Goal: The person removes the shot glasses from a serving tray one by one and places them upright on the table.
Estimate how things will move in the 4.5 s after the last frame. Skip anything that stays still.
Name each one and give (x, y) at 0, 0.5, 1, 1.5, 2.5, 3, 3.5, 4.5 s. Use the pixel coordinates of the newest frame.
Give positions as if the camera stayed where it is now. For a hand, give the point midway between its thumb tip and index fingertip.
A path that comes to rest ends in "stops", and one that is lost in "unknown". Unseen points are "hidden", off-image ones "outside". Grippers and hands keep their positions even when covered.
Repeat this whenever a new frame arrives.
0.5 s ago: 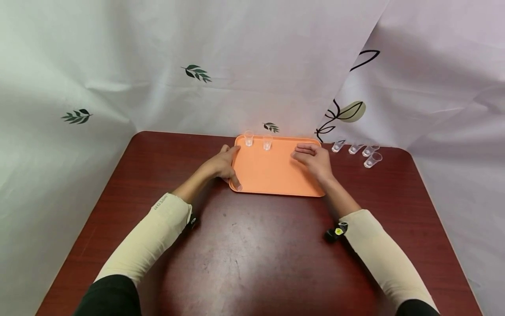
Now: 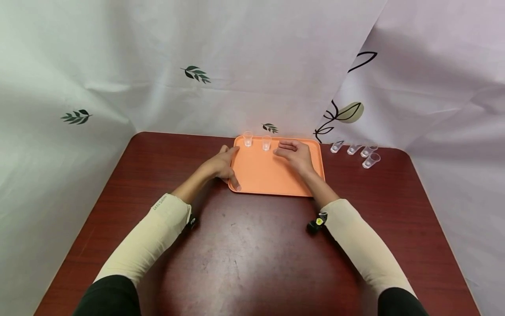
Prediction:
clear shot glass: (267, 144) (267, 143) (267, 145) (269, 150) (293, 163) (311, 162) (334, 158) (354, 159)
right hand: (274, 145) (263, 140) (261, 143) (263, 148) (289, 160) (309, 157) (333, 153) (354, 153)

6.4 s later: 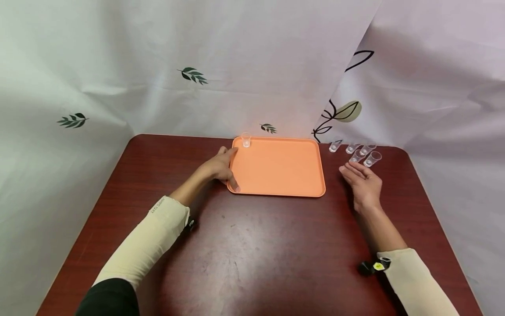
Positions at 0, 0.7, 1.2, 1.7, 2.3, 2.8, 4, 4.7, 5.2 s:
clear shot glass: (246, 140) (246, 140) (246, 140) (246, 140) (246, 140) (246, 139) (256, 143) (295, 150) (321, 152)
right hand: (344, 163) (309, 151) (286, 147) (268, 144) (250, 140) (243, 136) (249, 140) (290, 146) (318, 148)

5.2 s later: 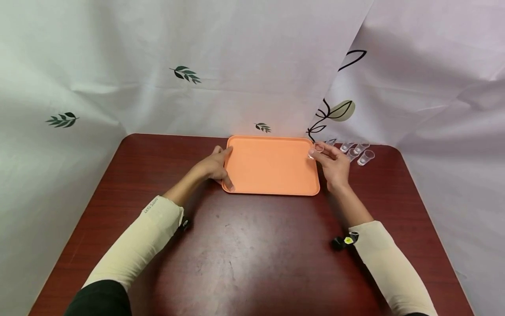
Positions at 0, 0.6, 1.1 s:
clear shot glass: (316, 151) (331, 156) (333, 155)
right hand: (312, 147) (330, 149) (331, 149)

